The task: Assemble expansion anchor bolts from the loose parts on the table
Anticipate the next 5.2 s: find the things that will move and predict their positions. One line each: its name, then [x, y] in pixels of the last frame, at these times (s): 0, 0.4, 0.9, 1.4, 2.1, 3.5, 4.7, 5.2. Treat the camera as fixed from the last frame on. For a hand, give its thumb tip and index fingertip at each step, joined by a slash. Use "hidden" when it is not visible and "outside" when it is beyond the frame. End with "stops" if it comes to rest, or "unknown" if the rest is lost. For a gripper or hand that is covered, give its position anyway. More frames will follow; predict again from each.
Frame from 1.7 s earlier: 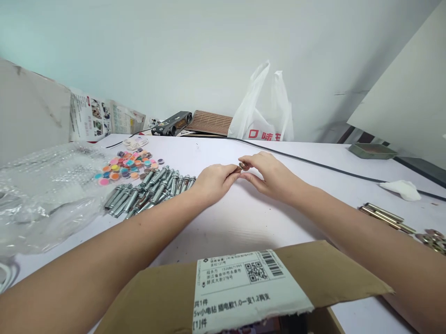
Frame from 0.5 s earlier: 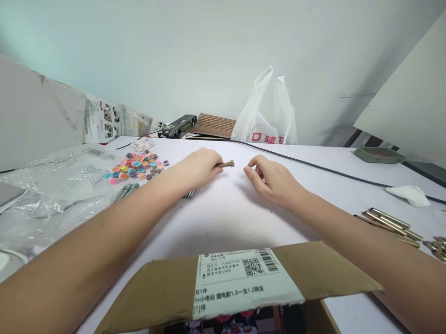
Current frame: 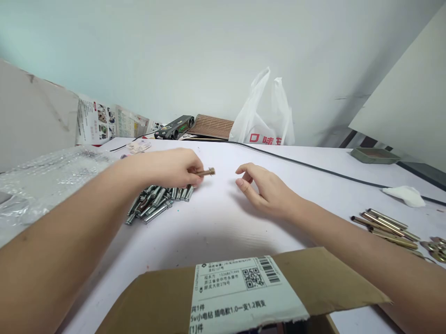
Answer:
bronze anchor bolt with nut: [205, 173] [230, 182] [232, 180] [233, 175] [235, 175] hidden [176, 184] [176, 184]
gold threaded bolt shaft: hidden hidden hidden hidden hidden hidden [268, 188] [245, 180]
left hand: [200, 182]/[192, 186] [222, 186]/[225, 189] [225, 183]/[221, 189] [223, 177]/[221, 182] [219, 178]/[224, 181] [199, 171]/[189, 179] [271, 193]/[269, 197] [250, 188]/[248, 190]
right hand: [239, 182]/[238, 175] [238, 180]/[241, 192] [238, 177]/[247, 191] [239, 172]/[245, 189] [240, 173]/[253, 188] [352, 211]/[375, 218] [291, 184]/[275, 176] [348, 220]/[357, 227]

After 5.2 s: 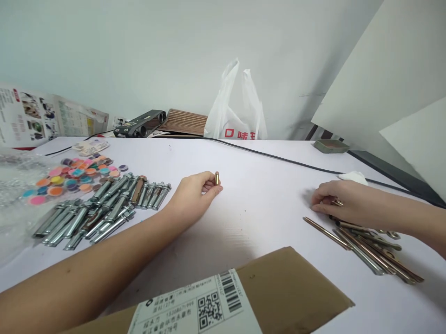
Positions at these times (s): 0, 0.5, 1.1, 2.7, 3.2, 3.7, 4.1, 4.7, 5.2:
gold expansion sleeve: [337, 202] [320, 191] [215, 167] [215, 183] stops
right hand: [313, 208]/[320, 214] [318, 193]/[326, 189] [215, 159]/[215, 161] unknown

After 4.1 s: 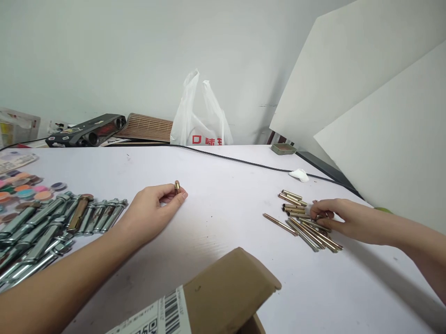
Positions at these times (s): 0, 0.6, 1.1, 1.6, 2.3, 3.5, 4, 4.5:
metal washer: hidden hidden [252, 190] [177, 182] [176, 191] stops
left hand: [187, 195]/[183, 202] [187, 194]/[183, 203] [185, 195]/[183, 203] [182, 196]/[174, 209] [183, 197]/[181, 208] [183, 197]/[184, 205] [184, 197]/[187, 201] [184, 197]/[187, 202]
right hand: [318, 220]/[318, 225] [318, 215]/[333, 224] [258, 192]/[259, 190] [186, 182]/[184, 185] [187, 194]/[177, 192] [171, 182]/[173, 181] [168, 187]/[170, 189] [169, 191]/[178, 187]

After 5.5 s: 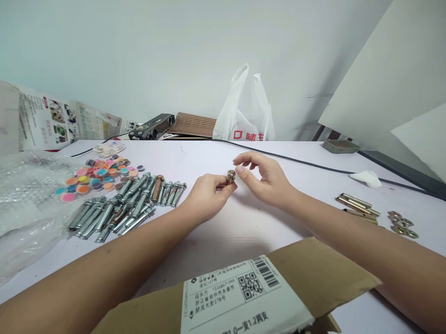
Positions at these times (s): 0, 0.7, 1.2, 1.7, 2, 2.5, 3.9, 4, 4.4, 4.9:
gold threaded bolt shaft: [229, 179] [228, 178] [228, 178] [230, 178] [231, 183] [230, 183] [223, 168] [224, 169] [225, 177] [226, 176]
gold expansion sleeve: [229, 181] hidden hidden hidden hidden [230, 183] [223, 169] [224, 169] [225, 177] [226, 176]
metal washer: [231, 177] [229, 176] hidden hidden hidden [237, 180] [225, 160] [226, 161] [226, 171] [230, 169]
gold hex nut: [231, 173] [230, 171] [229, 172] [233, 173] [233, 180] [239, 179] [246, 174] [246, 174] [228, 167] [232, 166]
left hand: [236, 183]/[234, 192] [235, 183]/[236, 189] [234, 184]/[235, 191] [234, 183]/[235, 192] [233, 186]/[234, 191] [229, 188]/[233, 183] [228, 181]/[229, 176] [229, 183]/[231, 177] [228, 187]/[232, 187] [228, 187]/[232, 189]
right hand: [239, 171]/[235, 168] [235, 176]/[226, 171] [229, 178]/[236, 172] [231, 177]/[241, 178] [241, 182]/[230, 177] [244, 182]/[240, 181] [241, 179]/[241, 176] [240, 180]/[242, 180] [231, 163]/[233, 174] [230, 160]/[233, 169]

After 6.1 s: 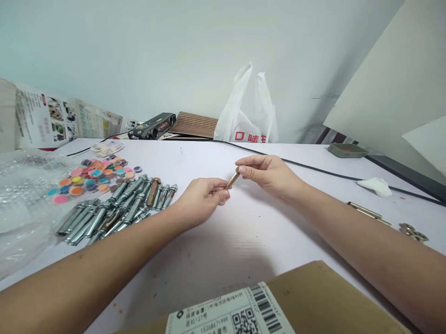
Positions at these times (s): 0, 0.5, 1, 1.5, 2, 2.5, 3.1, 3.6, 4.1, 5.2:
gold threaded bolt shaft: [232, 180] [231, 181] [231, 180] [233, 182] [233, 183] [238, 188] [236, 191] [236, 186] [235, 186] [230, 180]
gold expansion sleeve: [233, 179] [231, 181] [232, 180] [234, 181] [235, 182] [239, 188] [237, 191] [237, 185] [236, 186] [232, 179]
metal washer: [237, 173] [237, 173] [238, 173] [241, 174] [243, 177] [248, 187] [247, 189] [246, 183] hidden [244, 177]
gold hex nut: [238, 170] [243, 166] [242, 168] [245, 171] [245, 175] [251, 186] [249, 188] [250, 182] [248, 183] [247, 176]
left hand: [231, 193]/[233, 195] [230, 190]/[234, 186] [228, 189]/[232, 186] [226, 191]/[231, 193] [226, 193]/[224, 202] [226, 195]/[232, 191] [223, 196]/[230, 194] [225, 193]/[230, 187] [223, 193]/[230, 189] [221, 170]/[207, 198]
right hand: [242, 171]/[236, 165] [237, 174]/[242, 164] [249, 171]/[237, 161] [249, 175]/[240, 166] [248, 176]/[243, 176] [244, 169]/[264, 196] [251, 191]/[262, 199] [252, 189]/[250, 183] [248, 184]/[251, 192] [249, 184]/[243, 174]

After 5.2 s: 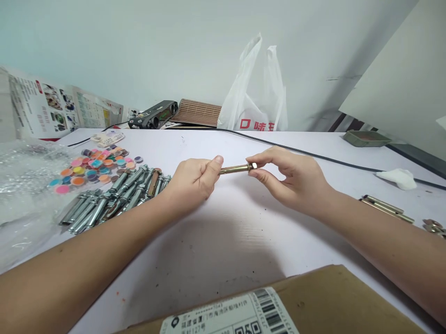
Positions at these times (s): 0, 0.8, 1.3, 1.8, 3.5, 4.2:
gold threaded bolt shaft: [233, 170] [228, 178] [233, 188] [239, 188] [171, 201] [182, 190]
gold expansion sleeve: [236, 169] [231, 178] [236, 188] [240, 188] [172, 200] [183, 189]
metal washer: [249, 167] [243, 179] [249, 187] hidden hidden [191, 178]
gold hex nut: [252, 166] [246, 178] [251, 187] hidden hidden [192, 176]
gold threaded bolt shaft: [354, 230] [354, 230] [354, 230] [354, 230] [354, 230] [380, 218]
left hand: [224, 159]/[209, 190] [217, 162]/[196, 189] [223, 175]/[202, 195] [239, 196]/[236, 194] [199, 173]/[194, 177] [257, 221]/[250, 231]
right hand: [255, 174]/[248, 163] [246, 183]/[244, 185] [242, 176]/[253, 205] [241, 180]/[244, 194] unknown

